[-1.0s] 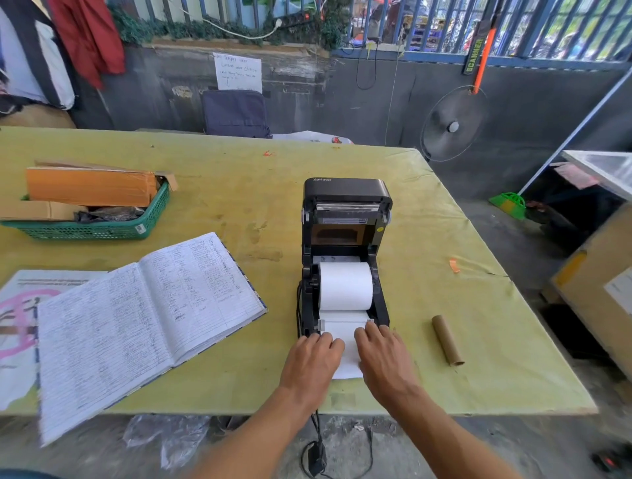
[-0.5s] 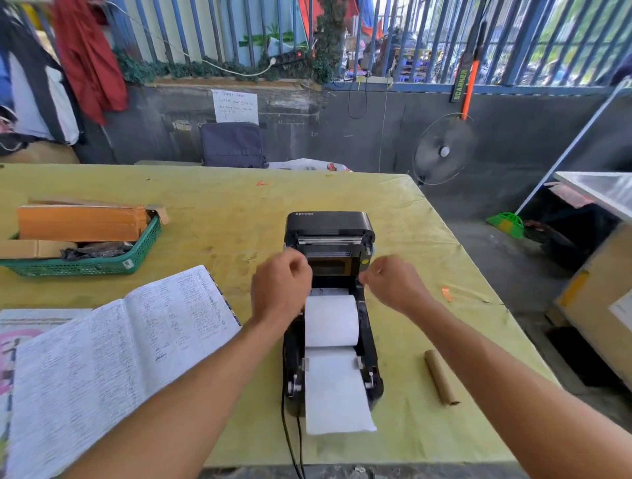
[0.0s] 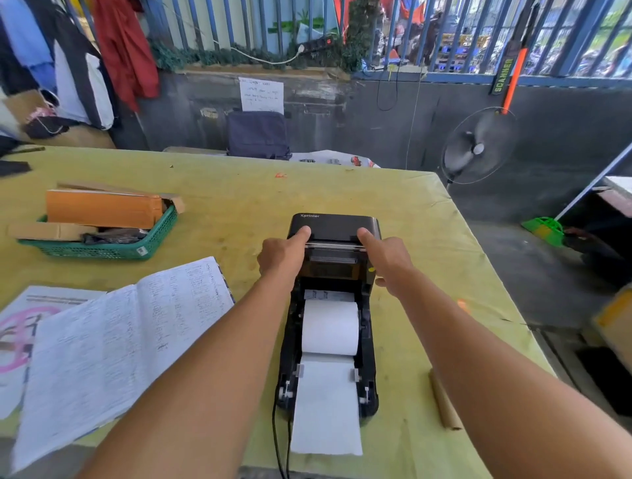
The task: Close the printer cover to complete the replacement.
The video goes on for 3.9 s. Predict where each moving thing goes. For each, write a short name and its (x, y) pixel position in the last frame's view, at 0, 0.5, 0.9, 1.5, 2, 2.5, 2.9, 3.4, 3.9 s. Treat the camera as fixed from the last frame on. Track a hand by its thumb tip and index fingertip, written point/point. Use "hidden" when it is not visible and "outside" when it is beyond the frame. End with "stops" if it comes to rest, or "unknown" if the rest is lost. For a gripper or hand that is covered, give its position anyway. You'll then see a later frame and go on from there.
black label printer cover: (334, 245) (333, 280) (327, 341) (327, 349) (329, 345) stops
left hand: (307, 226)/(294, 251) (300, 285)/(286, 306) (285, 340)/(280, 375) (287, 384)/(269, 399) (289, 383)/(269, 379) (288, 387)/(271, 379) (287, 385)/(273, 379) (289, 384)/(270, 375) (290, 383)/(270, 374)
right hand: (361, 228)/(369, 254) (362, 287)/(385, 303) (370, 345)/(377, 384) (372, 386)/(376, 418) (372, 386)/(371, 408) (372, 385)/(373, 400) (372, 385)/(376, 403) (372, 382)/(374, 386) (371, 384)/(372, 390)

